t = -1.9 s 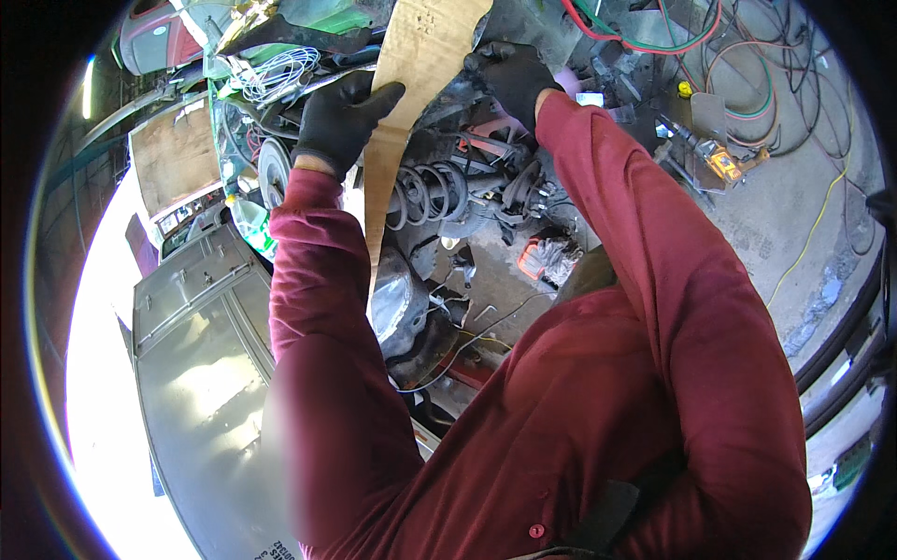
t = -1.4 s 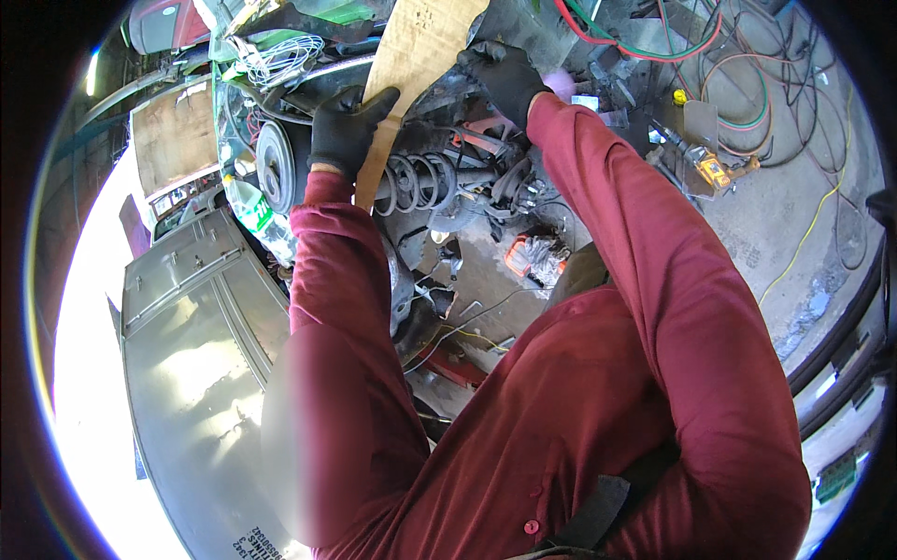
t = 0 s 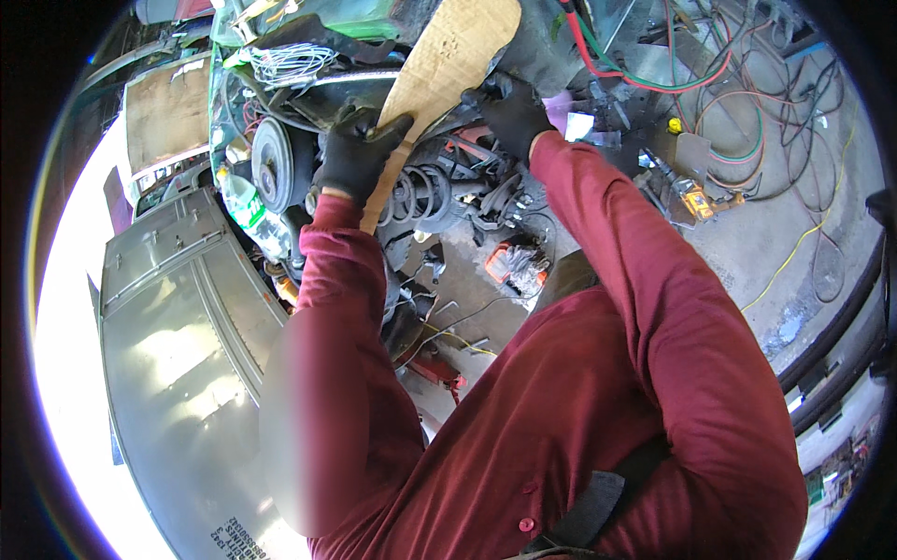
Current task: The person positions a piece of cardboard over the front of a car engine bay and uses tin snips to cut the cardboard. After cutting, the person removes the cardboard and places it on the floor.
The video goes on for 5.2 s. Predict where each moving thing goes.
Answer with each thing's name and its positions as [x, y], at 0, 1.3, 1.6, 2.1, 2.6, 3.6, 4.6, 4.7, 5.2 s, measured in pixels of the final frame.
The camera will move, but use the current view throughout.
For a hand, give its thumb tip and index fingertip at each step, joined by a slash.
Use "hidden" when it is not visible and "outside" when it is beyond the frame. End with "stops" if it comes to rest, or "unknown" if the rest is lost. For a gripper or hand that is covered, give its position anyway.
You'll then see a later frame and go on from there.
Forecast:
tapered cardboard template: [437, 73] [453, 60] [396, 134] [330, 257] [289, 265] [339, 254] [365, 247] stops
left hand: [408, 126]/[392, 123] [424, 106]/[415, 94] [371, 194]/[367, 162] [298, 297]/[273, 286] [336, 330]/[318, 305] [344, 281]/[355, 271] [380, 283]/[384, 270] [380, 285]/[384, 273] [382, 289]/[372, 270]
right hand: [469, 101]/[478, 89] [503, 97]/[505, 94] [583, 158]/[568, 145] [411, 270]/[414, 199] [338, 280]/[320, 214] [429, 76]/[422, 52] [413, 71]/[402, 26] [408, 63]/[401, 14] [391, 61]/[405, 44]

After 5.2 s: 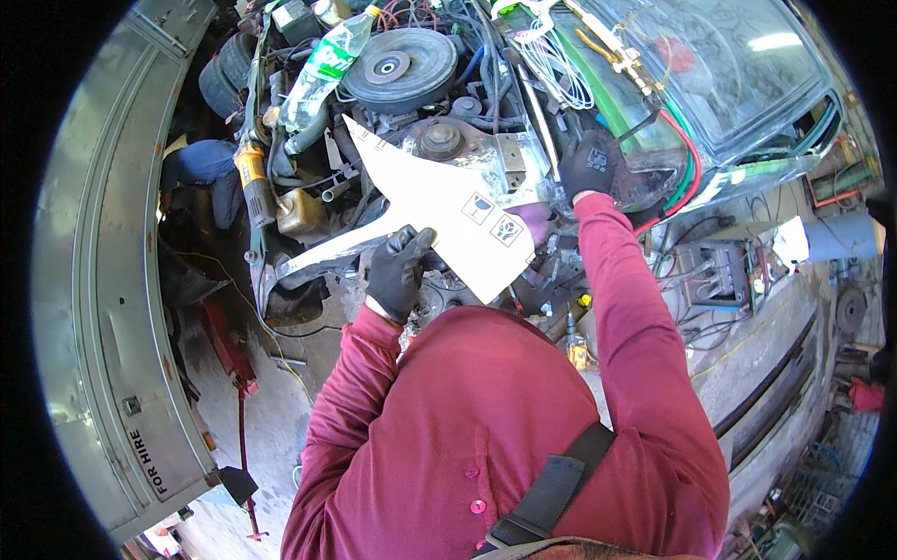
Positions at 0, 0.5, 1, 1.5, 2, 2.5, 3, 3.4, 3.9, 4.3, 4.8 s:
tapered cardboard template: [442, 207] [453, 206] [460, 199] [463, 196] [469, 202] stops
blue-handled tin snips: [575, 129] [586, 136] [594, 154] [613, 189] [628, 211] [708, 252] [634, 291] [620, 303] [629, 291] [696, 336] [712, 344]
left hand: [415, 254]/[433, 233] [438, 229]/[440, 234] [442, 214]/[444, 224] [429, 217]/[424, 239] unknown
right hand: [572, 136]/[585, 139] [577, 143]/[592, 139] [575, 172]/[589, 174] [594, 228]/[608, 219] [638, 263]/[625, 255] [680, 262]/[686, 245] [622, 316]/[622, 318] [615, 338]/[592, 307] [628, 337]/[585, 308] [656, 379]/[655, 345] [672, 373]/[688, 332]

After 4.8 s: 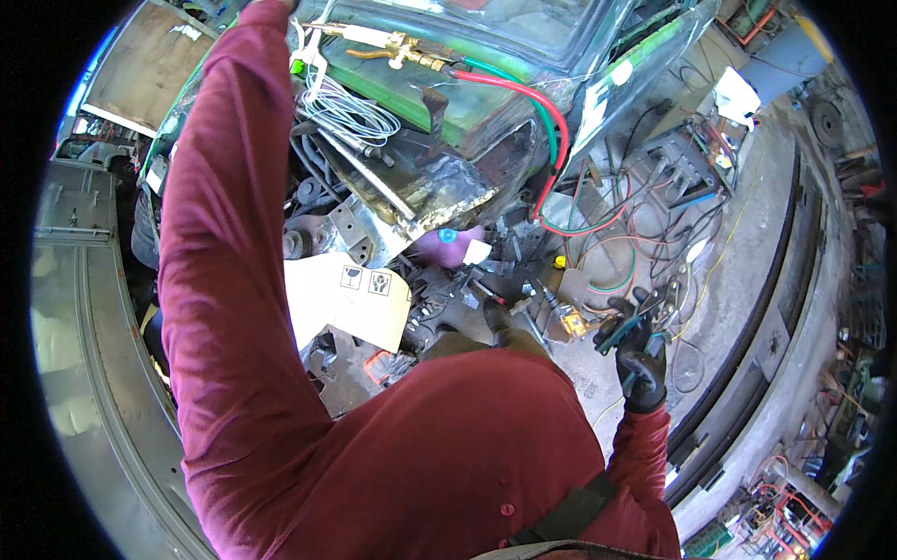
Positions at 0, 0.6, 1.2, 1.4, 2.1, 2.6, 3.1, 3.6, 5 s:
tapered cardboard template: [334, 294] [334, 294] [334, 294] [334, 294] [334, 294] [334, 294] [340, 293] [340, 326] [302, 353]
blue-handled tin snips: [650, 319] [510, 281] [527, 278] [725, 387] [671, 511] [694, 407] [509, 281] [469, 286] [420, 302]
amber-framed safety glasses: hidden [385, 411] [383, 465] [406, 538] hidden hidden hidden hidden hidden
left hand: outside [308, 337]/[306, 333] [298, 467]/[291, 459] outside outside [273, 455]/[252, 434] [351, 310]/[368, 297] [383, 357]/[390, 339] [328, 374]/[331, 348]
right hand: [625, 356]/[637, 291] [563, 396]/[472, 298] [557, 336]/[453, 343] [693, 416]/[626, 442] [803, 507]/[726, 549] [752, 339]/[679, 390] [522, 335]/[508, 309] [499, 368]/[465, 317] [467, 374]/[433, 311]

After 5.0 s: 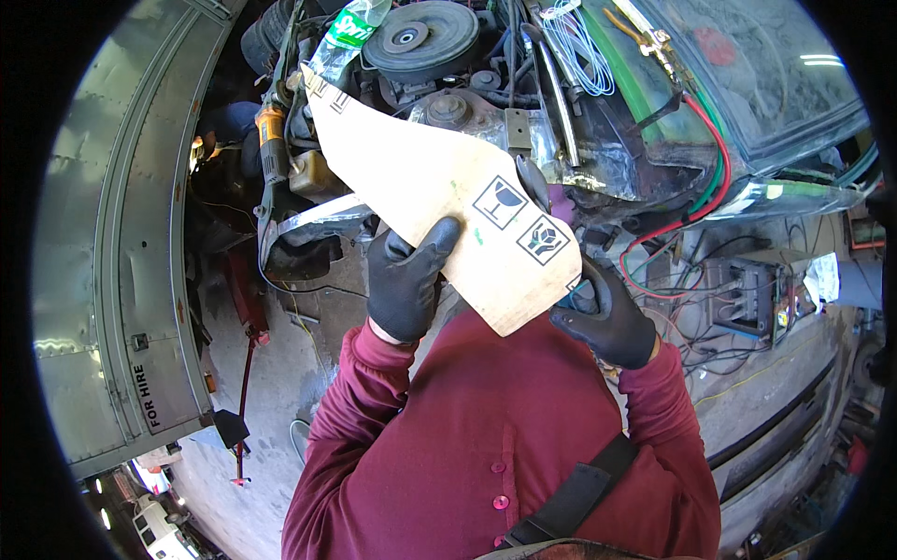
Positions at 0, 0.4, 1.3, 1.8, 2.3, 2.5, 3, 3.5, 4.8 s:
tapered cardboard template: [437, 189] [435, 174] [469, 189] [431, 169] [419, 198] [424, 205] [439, 216] [449, 209] [448, 213]
blue-handled tin snips: [558, 231] [574, 227] [555, 167] [529, 181] [508, 288] [500, 300] [499, 301] [497, 294] [494, 291]
left hand: [445, 227]/[456, 209] [438, 222]/[444, 207] [304, 180]/[336, 151] [403, 233]/[402, 204] [356, 217]/[368, 182] [363, 221]/[377, 186] [376, 236]/[386, 193] [390, 236]/[391, 188] [383, 223]/[398, 188]
right hand: [555, 319]/[558, 248] [568, 301]/[578, 232] [546, 264]/[532, 193] [504, 278]/[502, 222] [540, 353]/[526, 287] [537, 360]/[520, 297] [536, 359]/[520, 307] [535, 352]/[522, 302] [538, 346]/[519, 298]

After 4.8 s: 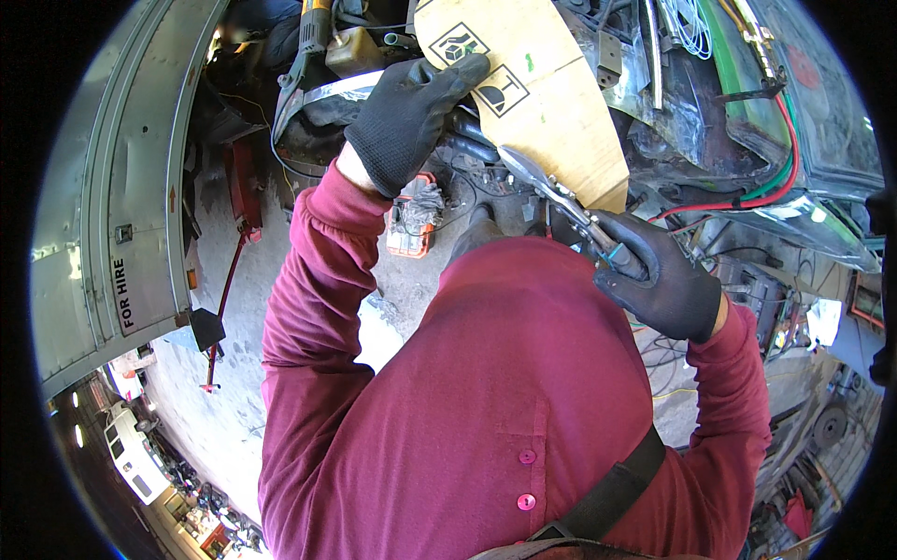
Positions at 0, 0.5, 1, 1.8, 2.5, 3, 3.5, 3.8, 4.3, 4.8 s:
left hand: [449, 96]/[485, 58] [459, 99]/[490, 65] [458, 96]/[493, 62] [459, 100]/[491, 62] [456, 102]/[485, 67] [461, 105]/[492, 66] [472, 105]/[497, 67] [479, 104]/[498, 66] [479, 94]/[497, 68] [471, 95]/[503, 62]
right hand: [602, 278]/[589, 219] [604, 283]/[597, 219] [612, 280]/[604, 226] [608, 275]/[598, 232] [605, 273]/[591, 233] [600, 269]/[590, 228] [600, 269]/[589, 231] [597, 269]/[587, 230] [595, 266]/[583, 227] [587, 262]/[576, 223]

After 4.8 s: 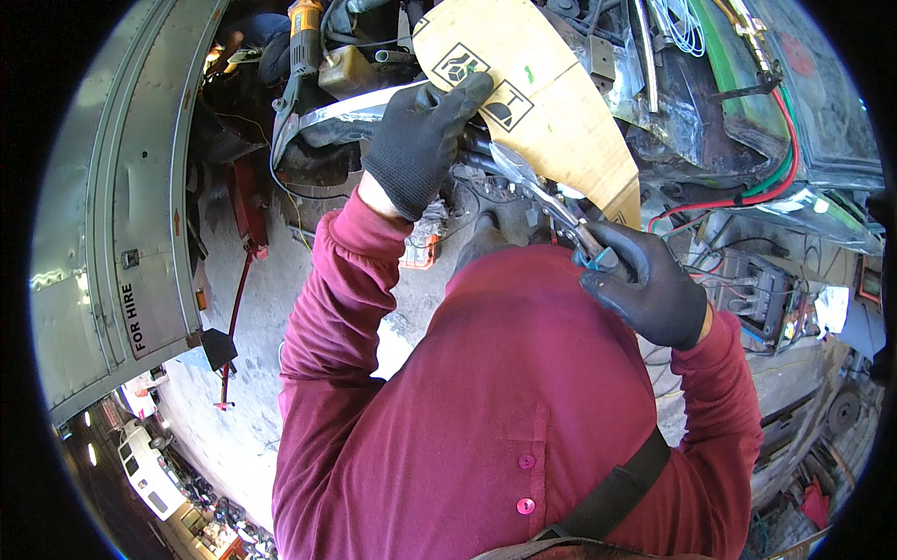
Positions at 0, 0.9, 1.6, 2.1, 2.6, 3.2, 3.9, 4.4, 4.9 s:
tapered cardboard template: [547, 109] [541, 95] [532, 81] [523, 77] [536, 82] [542, 83] [540, 84] [518, 55] [541, 85]
blue-handled tin snips: [554, 204] [549, 201] [547, 194] [546, 214] [556, 196] [560, 193] [558, 192] [541, 237] [611, 113]
left hand: [464, 114]/[494, 79] [462, 116]/[486, 70] [458, 111]/[473, 78] [455, 104]/[460, 75] [462, 125]/[478, 75] [470, 106]/[492, 72] [469, 123]/[482, 78] [447, 82]/[480, 70] [467, 120]/[504, 99]
right hand: [588, 278]/[576, 237] [582, 274]/[572, 245] [577, 268]/[569, 231] [580, 279]/[579, 216] [583, 271]/[586, 212] [584, 267]/[583, 215] [584, 265]/[582, 216] [575, 281]/[565, 224] [596, 210]/[599, 147]

